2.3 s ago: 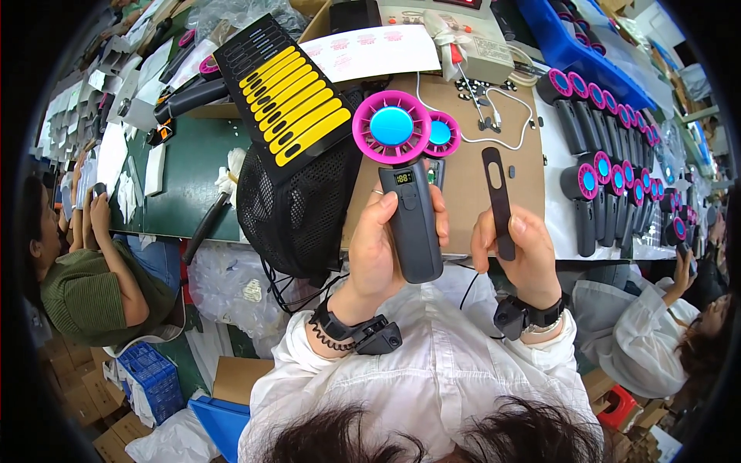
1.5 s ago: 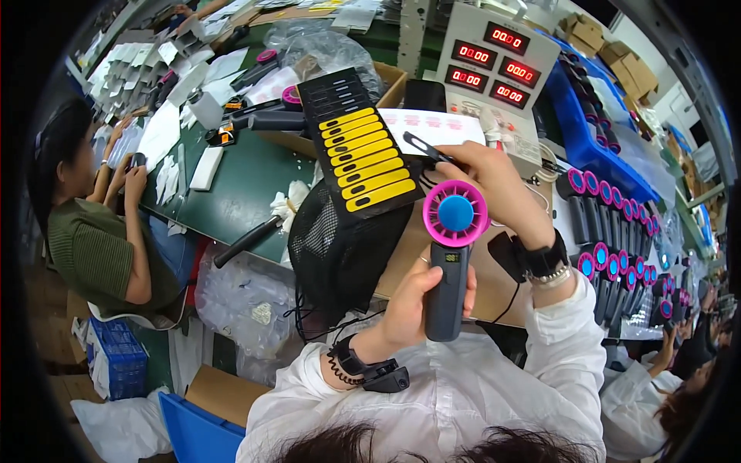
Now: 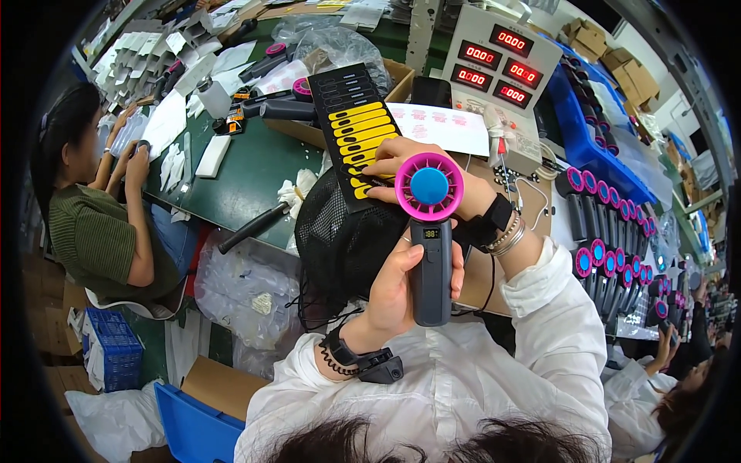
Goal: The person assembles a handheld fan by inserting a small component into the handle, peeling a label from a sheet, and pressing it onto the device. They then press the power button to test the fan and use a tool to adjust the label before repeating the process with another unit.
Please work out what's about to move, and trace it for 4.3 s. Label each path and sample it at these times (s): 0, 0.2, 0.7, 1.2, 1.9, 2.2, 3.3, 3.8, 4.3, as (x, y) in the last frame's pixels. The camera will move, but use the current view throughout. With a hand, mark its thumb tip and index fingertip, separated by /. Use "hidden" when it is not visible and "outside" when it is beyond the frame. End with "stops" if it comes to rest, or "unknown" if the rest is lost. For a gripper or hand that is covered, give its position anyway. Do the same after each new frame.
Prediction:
gray handheld fan with pink and blue head: (431, 235) (427, 234) (485, 209) (545, 221) (530, 210) (535, 207) (520, 196) (510, 234) (506, 244)
small dark oval button cap: hidden hidden hidden hidden hidden hidden (518, 227) (566, 272) (564, 277)
left hand: (416, 244)/(449, 221) (414, 245)/(448, 223) (492, 224)/(491, 207) (545, 243)/(550, 209) (532, 223)/(533, 198) (536, 219)/(537, 191) (526, 205)/(523, 188) (507, 223)/(516, 241) (512, 233)/(514, 242)
right hand: (384, 190)/(374, 176) (409, 152)/(401, 137) (539, 230)/(518, 210) (544, 239)/(535, 217) (535, 229)/(543, 204) (528, 219)/(534, 200) (538, 223)/(529, 202) (590, 273)/(577, 230) (589, 278)/(574, 234)

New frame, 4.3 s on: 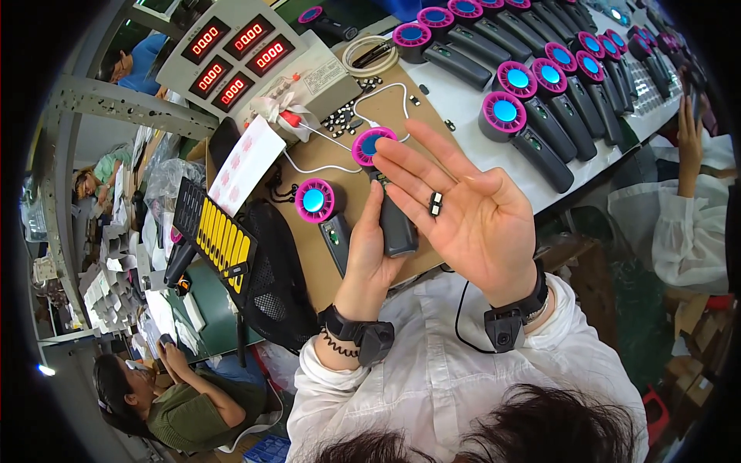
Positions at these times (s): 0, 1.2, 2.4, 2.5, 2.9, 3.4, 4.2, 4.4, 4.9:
small dark oval button cap: (435, 204) (409, 232) (393, 248) (393, 249) (398, 252) stops
left hand: (373, 182)/(397, 178) (409, 243)/(390, 222) (387, 265)/(382, 239) (388, 267)/(382, 241) (394, 271)/(386, 243) unknown
right hand: (479, 170)/(410, 127) (460, 208)/(398, 150) (418, 254)/(411, 243) stops

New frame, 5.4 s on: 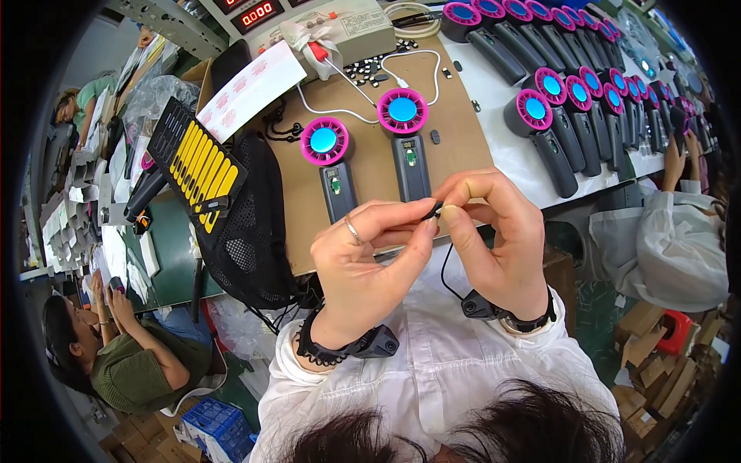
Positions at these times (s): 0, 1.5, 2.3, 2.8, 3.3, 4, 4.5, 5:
small dark oval button cap: (434, 211) (433, 218) (442, 251) (448, 245) (435, 247) (429, 262) (423, 256) (420, 248)
right hand: (456, 208)/(455, 202) (454, 219)/(444, 202) (441, 249)/(446, 237) (450, 245)/(457, 230) (441, 243)/(449, 240) (442, 272)/(461, 239) (447, 250)/(449, 239) (441, 242)/(441, 233)

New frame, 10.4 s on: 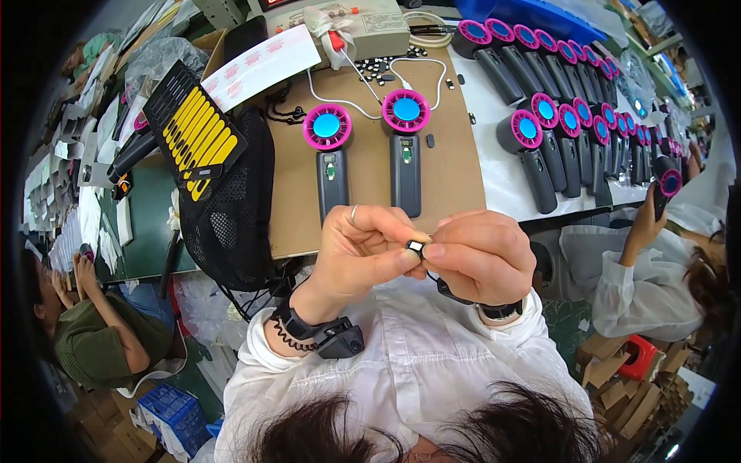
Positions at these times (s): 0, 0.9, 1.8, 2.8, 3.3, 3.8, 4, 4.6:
small dark oval button cap: (416, 248) (423, 230) (419, 231) (420, 226) (418, 221) (419, 218) stops
left hand: (408, 256)/(414, 239) (412, 241)/(424, 216) (410, 238)/(418, 220) unknown
right hand: (421, 253)/(431, 252) (440, 235)/(446, 225) (430, 234)/(437, 225) (433, 227)/(440, 219) (432, 221)/(438, 215) (430, 220)/(439, 216) unknown

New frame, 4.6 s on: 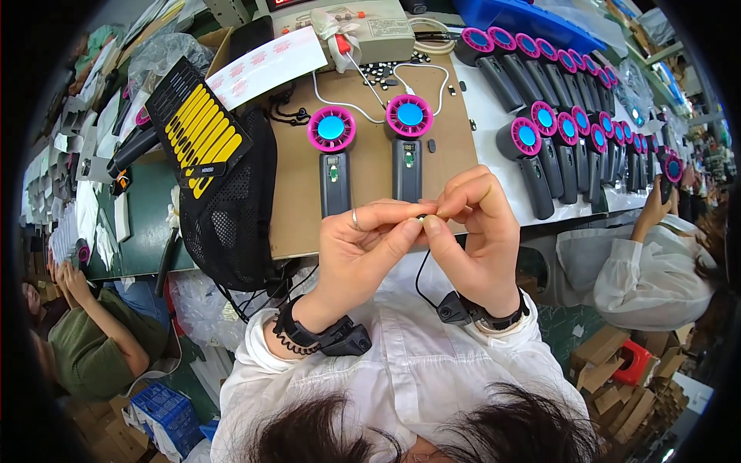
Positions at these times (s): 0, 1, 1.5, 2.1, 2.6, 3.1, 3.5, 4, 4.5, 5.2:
small dark oval button cap: (423, 218) (417, 214) (432, 235) (435, 240) (411, 199) (411, 207) (401, 216) (395, 208) (381, 196) (355, 173)
left hand: (411, 230)/(426, 210) (401, 201)/(424, 204) (413, 230)/(433, 225) (419, 248)/(417, 230) (396, 215)/(398, 203) (401, 224)/(396, 211) (382, 223)/(377, 215) (381, 210)/(374, 212) (370, 199)/(365, 200) (337, 225)/(313, 195)
right hand: (434, 224)/(443, 211) (437, 227)/(429, 221) (439, 239)/(439, 235) (433, 238)/(434, 229) (444, 205)/(422, 187) (428, 202)/(421, 200) (429, 209)/(405, 209) (423, 203)/(402, 200) (403, 193)/(390, 192) (367, 162)/(366, 159)

